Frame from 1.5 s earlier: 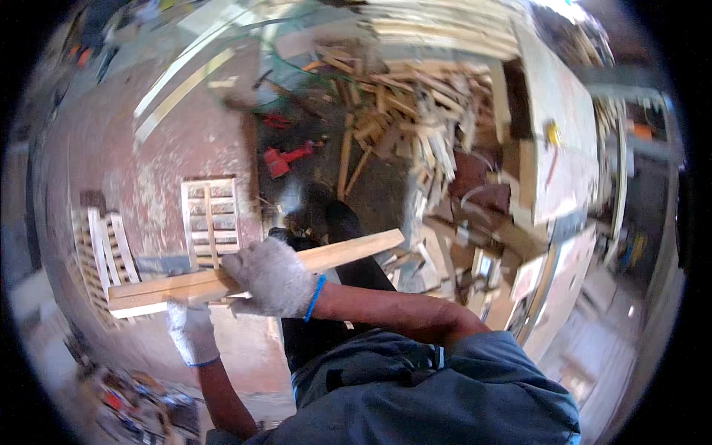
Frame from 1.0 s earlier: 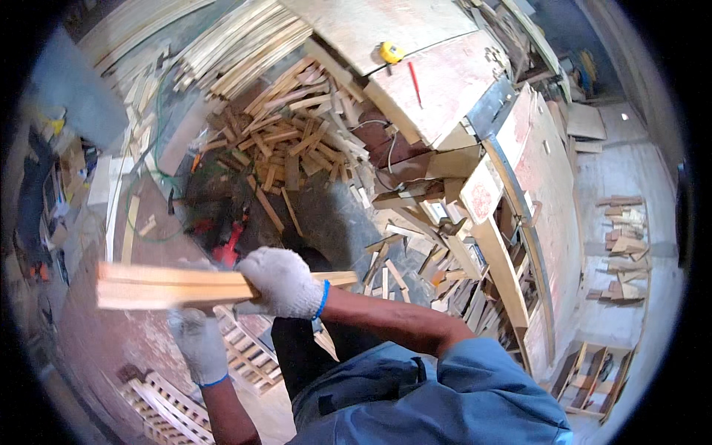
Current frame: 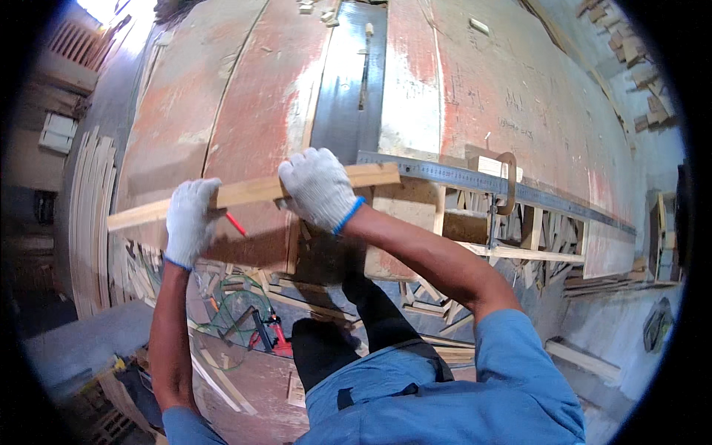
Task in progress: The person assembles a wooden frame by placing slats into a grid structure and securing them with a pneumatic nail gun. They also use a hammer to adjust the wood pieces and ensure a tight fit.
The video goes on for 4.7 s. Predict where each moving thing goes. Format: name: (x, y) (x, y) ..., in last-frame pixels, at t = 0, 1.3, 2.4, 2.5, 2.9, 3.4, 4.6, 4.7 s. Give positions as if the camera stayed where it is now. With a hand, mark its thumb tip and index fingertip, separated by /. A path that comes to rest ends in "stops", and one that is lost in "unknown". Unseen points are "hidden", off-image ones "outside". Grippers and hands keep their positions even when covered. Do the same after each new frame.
pale wooden slat: (254, 195) (254, 132) (260, 130) (268, 131) (268, 129) (262, 134) (265, 94) (265, 94)
tan wooden slat: (254, 187) (256, 125) (261, 123) (269, 123) (269, 122) (263, 126) (267, 87) (267, 88)
left hand: (219, 212)/(216, 183) (240, 140)/(245, 118) (247, 138)/(252, 114) (251, 138)/(256, 115) (244, 136)/(249, 115) (248, 142)/(255, 118) (249, 105)/(258, 83) (249, 105)/(258, 83)
right hand: (284, 194)/(295, 176) (364, 280)/(356, 277) (398, 263)/(394, 250) (402, 268)/(401, 255) (400, 262)/(397, 250) (374, 292)/(371, 292) (306, 88)/(310, 91) (306, 88)/(311, 91)

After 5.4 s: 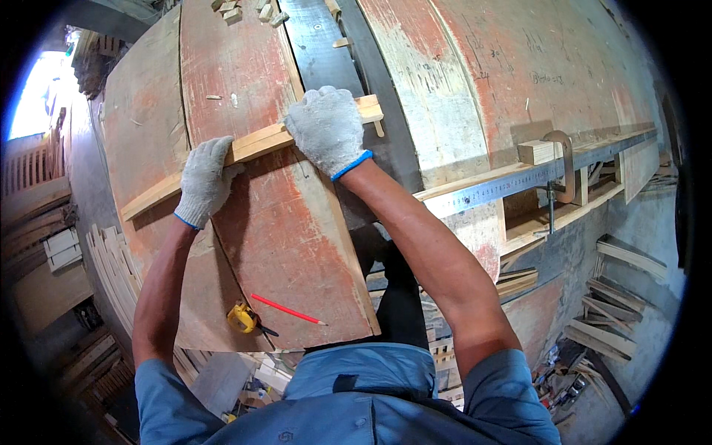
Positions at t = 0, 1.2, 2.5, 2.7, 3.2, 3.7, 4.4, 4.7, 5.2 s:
pale wooden slat: (247, 150) (241, 138) (236, 131) (238, 158) (237, 161) (235, 135) (238, 155) (333, 253) (524, 318)
tan wooden slat: (245, 141) (238, 130) (234, 122) (235, 148) (234, 151) (232, 127) (236, 147) (333, 235) (517, 311)
left hand: (236, 168)/(230, 138) (227, 156)/(224, 127) (231, 146)/(223, 121) (230, 169)/(222, 143) (233, 173)/(224, 148) (227, 150)/(222, 126) (222, 175)/(216, 153) (296, 250)/(320, 216) (448, 334)/(458, 323)
right hand: (293, 120)/(303, 122) (291, 107)/(301, 110) (286, 96)/(299, 98) (292, 129)/(306, 128) (296, 126)/(305, 126) (293, 101)/(298, 101) (292, 145)/(306, 143) (400, 275)/(417, 261) (494, 338)/(491, 335)

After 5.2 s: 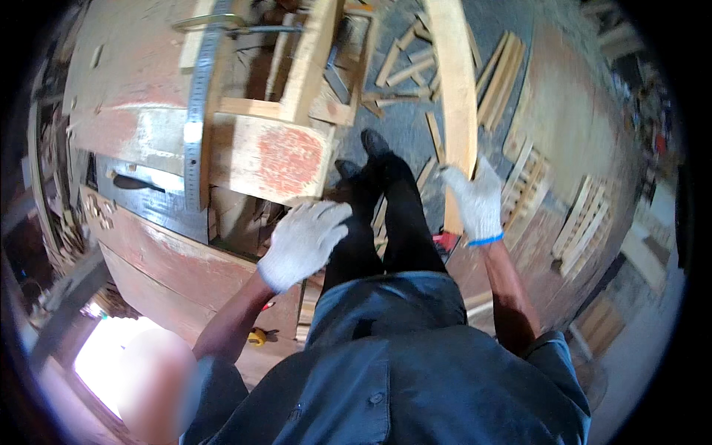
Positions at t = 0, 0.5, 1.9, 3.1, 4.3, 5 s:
pale wooden slat: (459, 106) (462, 229) (512, 214) (508, 171) (503, 190) (501, 202)
tan wooden slat: (456, 106) (462, 228) (514, 213) (479, 152) stops
left hand: (339, 233)/(342, 211) (353, 189)/(342, 166) (469, 268)/(454, 264) (502, 184)/(506, 179) (503, 197)/(504, 193) (490, 212)/(497, 213)
right hand: (440, 169)/(450, 163) (442, 267)/(442, 267) (499, 239)/(493, 249) (484, 209)/(482, 213) (488, 224)/(486, 224) (495, 220)/(490, 219)

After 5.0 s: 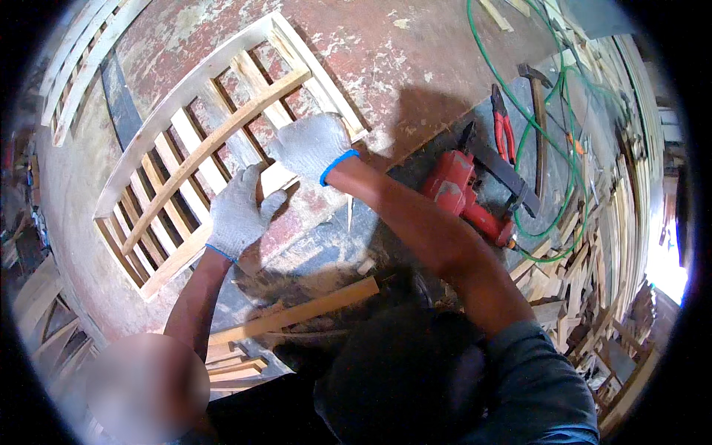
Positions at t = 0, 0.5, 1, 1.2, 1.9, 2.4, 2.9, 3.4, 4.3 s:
pale wooden slat: (239, 206) (245, 203) (237, 231) (239, 229) (237, 228) (237, 226) (238, 226) (238, 226) (231, 231)
red pneumatic nail gun: (473, 191) (473, 191) (468, 187) (470, 183) (433, 173) (428, 169) (429, 167) (431, 168) (445, 188)
left hand: (283, 194)/(260, 164) (300, 184)/(270, 161) (283, 223)/(257, 195) (284, 222)/(258, 193) (280, 223)/(255, 193) (280, 223)/(253, 193) (278, 222)/(254, 193) (279, 221)/(256, 192) (291, 219)/(264, 193)
right hand: (276, 146)/(290, 145) (285, 139)/(299, 138) (466, 214)/(480, 182) (470, 205)/(482, 174) (458, 165)/(437, 172) (453, 160)/(424, 179) (453, 162)/(428, 180) (456, 166)/(432, 186) (472, 182)/(475, 198)

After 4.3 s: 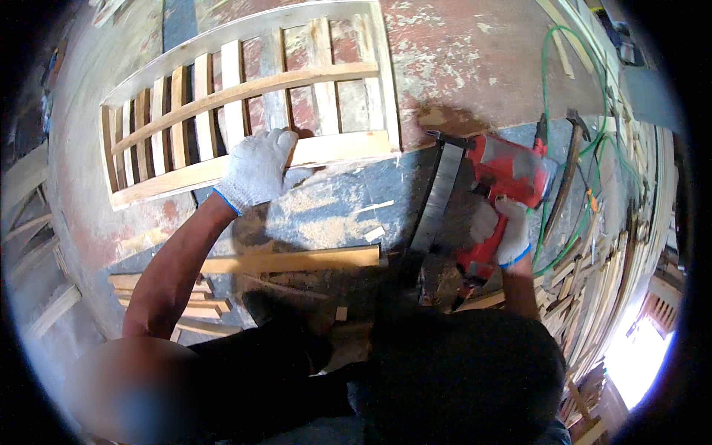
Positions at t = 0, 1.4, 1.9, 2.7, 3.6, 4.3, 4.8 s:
pale wooden slat: (243, 165) (254, 131) (247, 156) (236, 228) (244, 240) stops
tan wooden slat: (256, 263) (256, 263) (256, 263) (225, 292) (201, 125) (211, 110) (241, 112)
slatted wooden frame: (236, 98) (236, 80) (229, 105) (226, 168) (219, 174) (224, 173) (245, 179)
red pneumatic nail gun: (484, 195) (425, 191) (472, 182) (491, 170) stops
left hand: (311, 171)/(292, 135) (317, 128)/(292, 105) (318, 161)/(297, 132) (327, 251)/(303, 238) (295, 120)/(302, 89) (296, 108)/(300, 85) (281, 111)/(295, 75)
right hand: (500, 199)/(496, 214) (453, 184)/(432, 182) (473, 198)/(483, 184) (367, 298)/(362, 266) (359, 150)/(347, 113) (352, 137)/(337, 102) (417, 116)/(413, 109)

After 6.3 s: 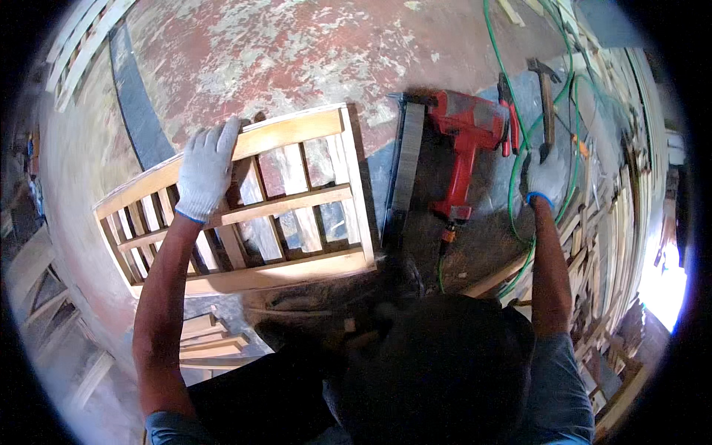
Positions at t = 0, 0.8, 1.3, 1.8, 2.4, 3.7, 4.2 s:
claw hammer with wooden handle: (547, 120) (514, 139) (402, 168) (421, 152) (416, 198) (398, 152) (470, 140)
left hand: (225, 153)/(233, 117) (226, 153)/(235, 116) (237, 150)/(239, 116) (236, 150)/(235, 115) (295, 146)/(279, 110) (291, 137)/(276, 108) (292, 135)/(279, 105)
right hand: (535, 150)/(552, 147) (477, 196)/(476, 193) (398, 224)/(403, 230) (407, 220)/(411, 220) (454, 196)/(462, 179) (409, 192)/(419, 198) (459, 183)/(461, 183)

